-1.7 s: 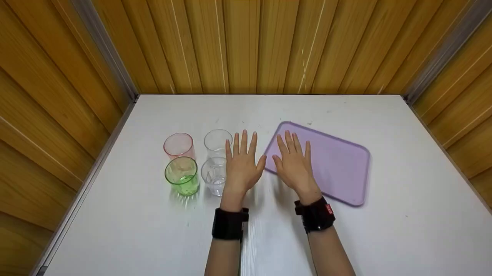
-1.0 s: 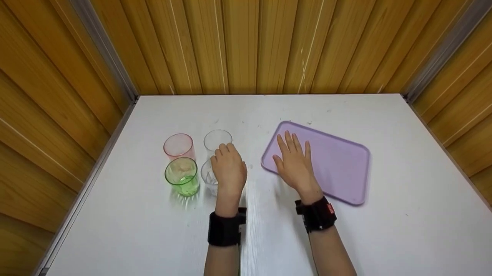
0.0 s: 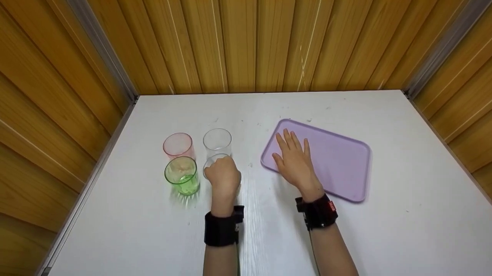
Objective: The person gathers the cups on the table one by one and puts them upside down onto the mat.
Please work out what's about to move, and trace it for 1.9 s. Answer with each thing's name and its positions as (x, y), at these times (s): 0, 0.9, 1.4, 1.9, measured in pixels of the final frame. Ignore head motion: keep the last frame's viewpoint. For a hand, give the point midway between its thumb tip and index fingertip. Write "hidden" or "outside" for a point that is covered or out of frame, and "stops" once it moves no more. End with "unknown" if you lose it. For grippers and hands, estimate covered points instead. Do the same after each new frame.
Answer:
clear plastic cup: (218, 169) (239, 147) (251, 144) (259, 146)
left hand: (234, 172) (248, 153) (255, 148) (260, 148)
right hand: (280, 146) (270, 153) stops

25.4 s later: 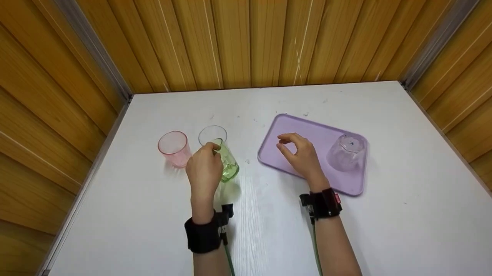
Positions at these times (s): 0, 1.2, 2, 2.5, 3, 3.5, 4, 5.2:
green plastic cup: hidden (230, 159) (236, 158) (243, 156) (247, 154) (252, 148) (256, 145) (264, 143)

